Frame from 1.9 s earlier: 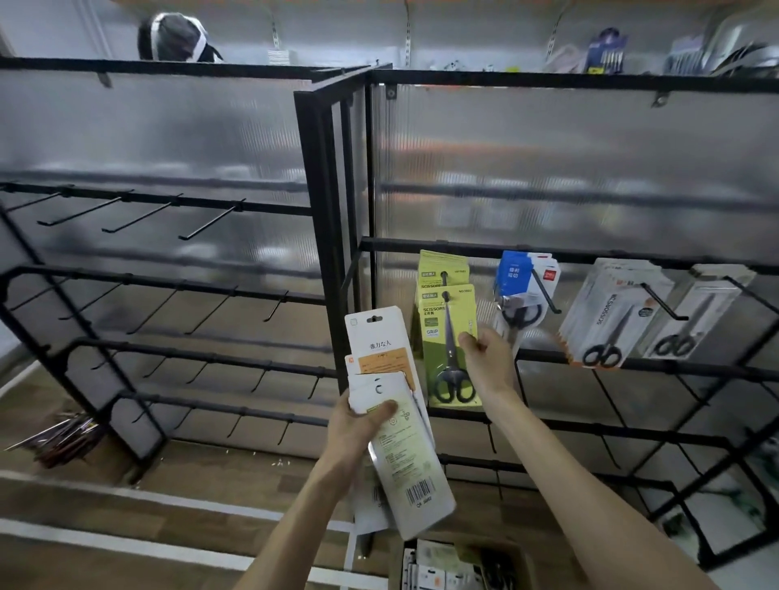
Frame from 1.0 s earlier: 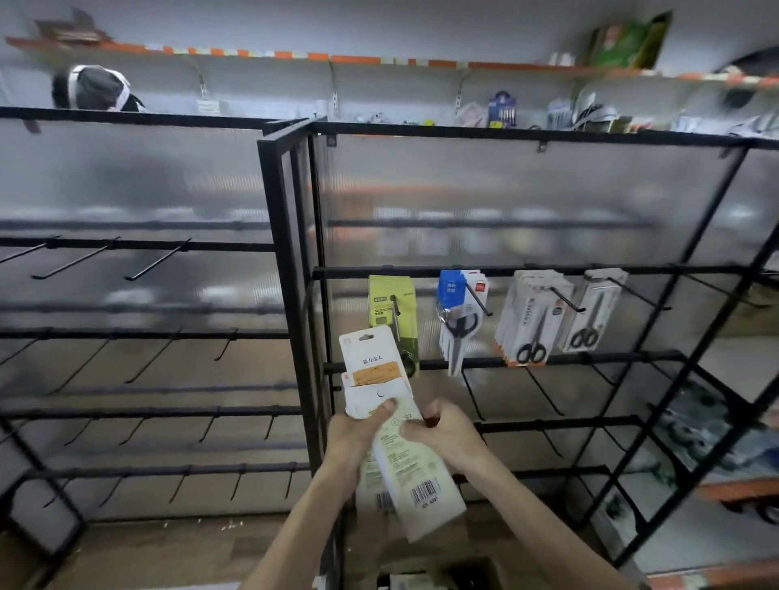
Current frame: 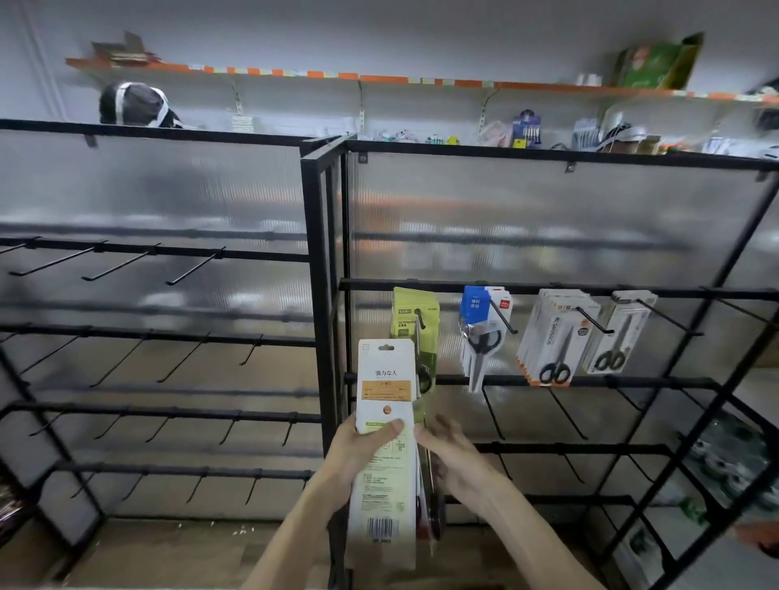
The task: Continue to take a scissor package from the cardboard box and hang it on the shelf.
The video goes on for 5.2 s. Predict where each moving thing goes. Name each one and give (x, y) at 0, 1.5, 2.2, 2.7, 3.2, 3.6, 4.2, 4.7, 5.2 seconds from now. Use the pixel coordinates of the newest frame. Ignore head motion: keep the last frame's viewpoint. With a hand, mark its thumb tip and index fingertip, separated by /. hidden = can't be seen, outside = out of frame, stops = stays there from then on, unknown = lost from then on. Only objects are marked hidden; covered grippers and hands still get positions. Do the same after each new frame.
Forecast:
green scissor package: (427, 477) (418, 345) (418, 345) (418, 345) hidden hidden hidden hidden hidden
green scissor package: (385, 479) (405, 474) (461, 453) (436, 435) (425, 371) (421, 365) (416, 357) stops
white scissor package with beige trim: (387, 380) (378, 386) (391, 420) (389, 423) (369, 418) (373, 418) (439, 435) (624, 442) (707, 441)
white and orange scissor package: hidden hidden (410, 514) (400, 520) (383, 504) (386, 500) (450, 522) (548, 466) (683, 461)
left hand: (401, 427)/(394, 416) (401, 407)/(394, 404) (383, 407)/(391, 412) (390, 408)/(395, 415) (364, 403)/(367, 409) (368, 403)/(370, 412) (424, 409)/(440, 427) (540, 429)/(538, 427) (680, 419)/(674, 412)
right hand: (407, 433)/(420, 418) (403, 417)/(418, 416) (446, 411)/(451, 411) (446, 396)/(466, 389) (437, 344)/(436, 336) (432, 339)/(432, 342) (436, 413)/(442, 411) (631, 414)/(628, 414) (708, 394)/(703, 400)

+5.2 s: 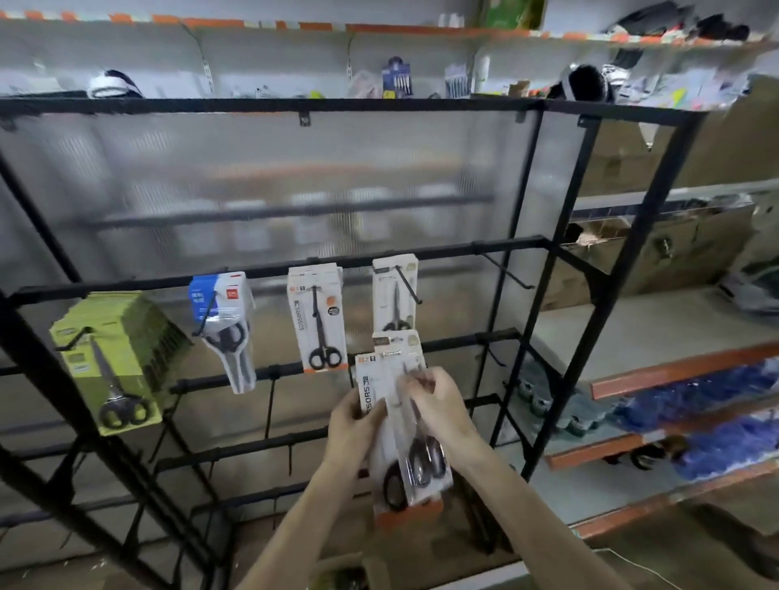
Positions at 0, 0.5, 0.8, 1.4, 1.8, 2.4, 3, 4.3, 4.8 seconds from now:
white scissor package with beige trim: (411, 420) (426, 363) (424, 362) (398, 315) (396, 302) (396, 302) (396, 302) (396, 302) hidden
white and orange scissor package: (381, 448) (371, 411) (357, 409) (344, 383) (353, 386) (340, 373) (319, 338) (309, 332) hidden
left hand: (386, 401)/(384, 394) (359, 381)/(359, 374) (344, 384)/(343, 373) (331, 359)/(333, 353) (342, 359)/(341, 353) (277, 378)/(266, 359) (255, 371)/(255, 351) (202, 510)/(225, 467) outside/(286, 559)
right hand: (403, 371)/(407, 377) (439, 339)/(441, 329) (434, 339)/(435, 330) (410, 291)/(413, 300) (369, 344)/(376, 348) (348, 341)/(352, 334) (328, 314)/(334, 316) (285, 470)/(289, 449) (317, 566)/(318, 547)

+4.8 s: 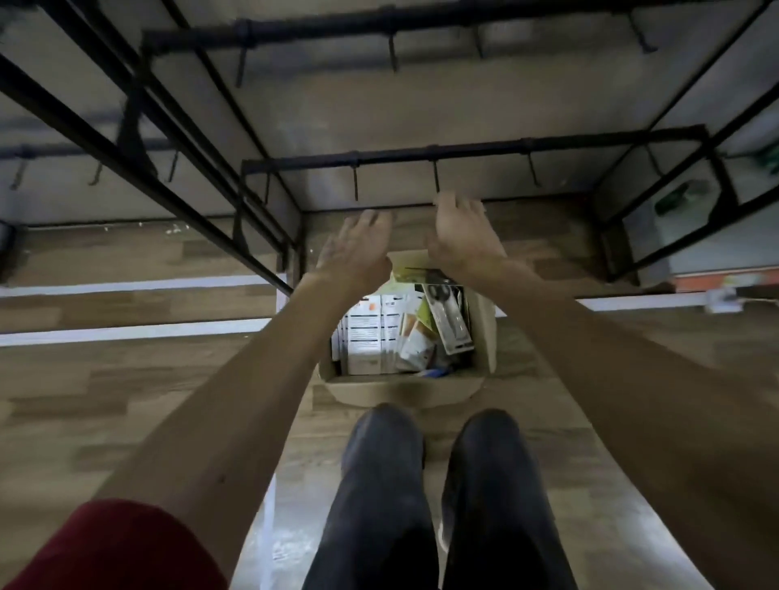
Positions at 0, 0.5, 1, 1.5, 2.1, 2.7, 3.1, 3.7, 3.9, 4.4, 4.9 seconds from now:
stack of white scissor packages: (369, 335) (369, 335) (369, 335) (382, 331) (393, 337) (383, 325) (385, 327) (375, 326) (372, 326) (372, 317) (394, 320)
green scissor package: hidden hidden hidden (446, 349) (446, 349) (435, 337) (440, 338) (418, 343) (421, 354) (413, 317) (427, 319)
white scissor package with beige trim: (448, 317) (448, 317) (448, 324) (415, 325) (418, 339) (399, 336) (399, 338) (386, 335) (383, 337) (377, 326) (400, 332)
left hand: (376, 260)/(388, 217) (384, 316)/(384, 295) (380, 328)/(342, 310) (402, 310)/(380, 305) (412, 315)/(405, 312) (402, 324)/(395, 315) (401, 329)/(399, 325) (390, 324)/(387, 317) (389, 322)/(380, 315) (377, 308)/(369, 299) (411, 312)/(408, 309)
right hand: (443, 231)/(441, 209) (410, 307)/(427, 284) (430, 322)/(449, 301) (417, 332)/(424, 317) (413, 335)/(418, 302) (427, 313)/(428, 309) (425, 307)/(446, 293) (410, 312)/(421, 314) (404, 337)/(414, 331) (409, 303)/(407, 301) (405, 303)/(426, 291)

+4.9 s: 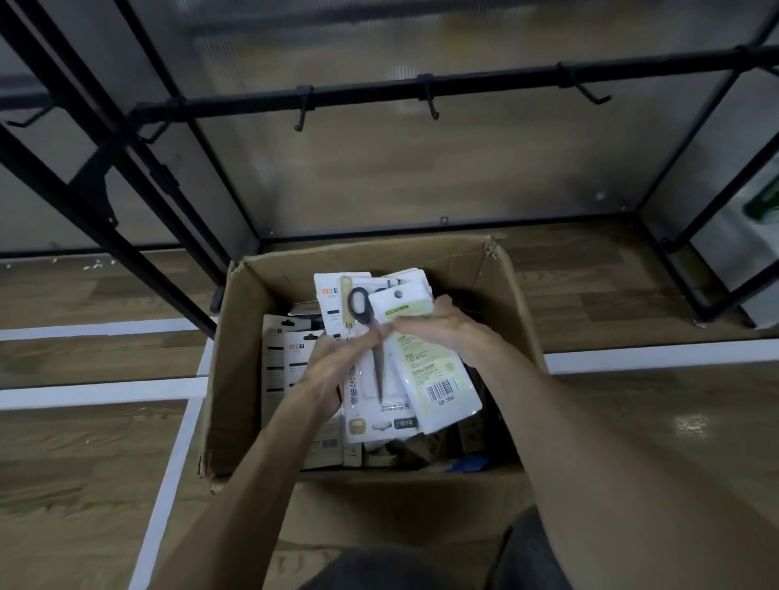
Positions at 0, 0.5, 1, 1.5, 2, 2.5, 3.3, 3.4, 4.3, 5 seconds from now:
stack of white scissor packages: (365, 355) (362, 356) (353, 345) outside hidden hidden hidden hidden hidden hidden
green scissor package: (426, 356) (403, 361) (387, 345) outside hidden hidden hidden hidden hidden hidden
white scissor package with beige trim: (371, 365) (354, 362) (341, 353) outside hidden hidden hidden hidden hidden hidden
left hand: (393, 329)/(390, 332) (371, 314)/(382, 323) (369, 322)/(364, 315) outside unknown
right hand: (385, 319)/(423, 311) (361, 309)/(376, 318) (377, 285)/(383, 296) outside unknown

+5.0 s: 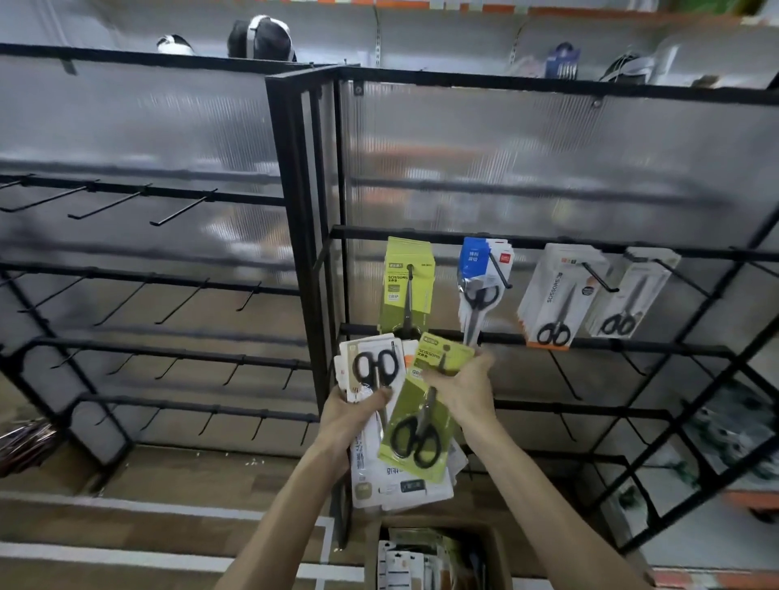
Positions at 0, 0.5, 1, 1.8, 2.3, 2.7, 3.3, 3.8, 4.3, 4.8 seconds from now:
stack of white scissor packages: (396, 444) (397, 435) (393, 452) (553, 466) (691, 477) (701, 462) (720, 493) (660, 494) (580, 464) (560, 412)
green scissor package: (426, 408) (415, 331) (409, 312) stops
white and orange scissor package: hidden hidden (400, 443) (571, 458) (748, 475) outside outside (714, 452) (644, 458) (645, 364)
white scissor package with beige trim: (376, 414) (359, 428) (362, 450) (516, 445) (662, 466) (671, 471) (662, 461) (618, 456) (551, 439) (513, 410)
left hand: (395, 396)/(375, 387) (373, 405)/(366, 396) (376, 427)/(364, 414) (541, 420)/(523, 421) (682, 452)/(656, 446) (684, 447)/(668, 454) (671, 428)/(662, 438) (628, 431)/(613, 434) (570, 412)/(552, 413) (526, 390)/(515, 388)
right hand: (419, 364)/(454, 353) (422, 281)/(424, 274) (419, 274)/(422, 280) (571, 401)/(572, 408) (752, 415)/(739, 427) outside/(775, 413) outside (729, 430)/(712, 395) (647, 463)/(589, 419) (644, 351)/(638, 344)

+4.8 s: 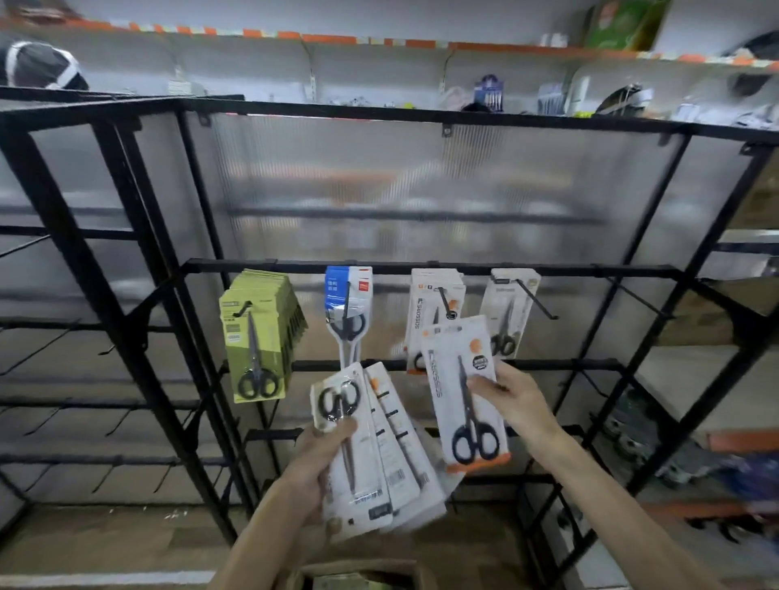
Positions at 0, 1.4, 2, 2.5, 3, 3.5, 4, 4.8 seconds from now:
stack of white scissor packages: (399, 450) (447, 450) (433, 493) (424, 476) (449, 501) (410, 502) (442, 442) (510, 415)
white and orange scissor package: (465, 394) (437, 324) stops
white scissor package with beige trim: (349, 451) (408, 438) (414, 439) (442, 424) (472, 435) (502, 446) (532, 457) (568, 378)
left hand: (363, 428)/(358, 426) (418, 423)/(411, 424) (404, 412)/(421, 428) (410, 433)/(410, 434) (442, 446)/(439, 453) (391, 456)/(421, 466) (422, 401)/(421, 402) (507, 378)/(488, 369)
right hand: (465, 381)/(460, 373) (432, 426)/(442, 429) (420, 419)/(436, 411) (456, 407)/(466, 415) (458, 476)/(450, 467) (424, 504)/(419, 470) (532, 447)/(533, 454) (579, 339)/(568, 339)

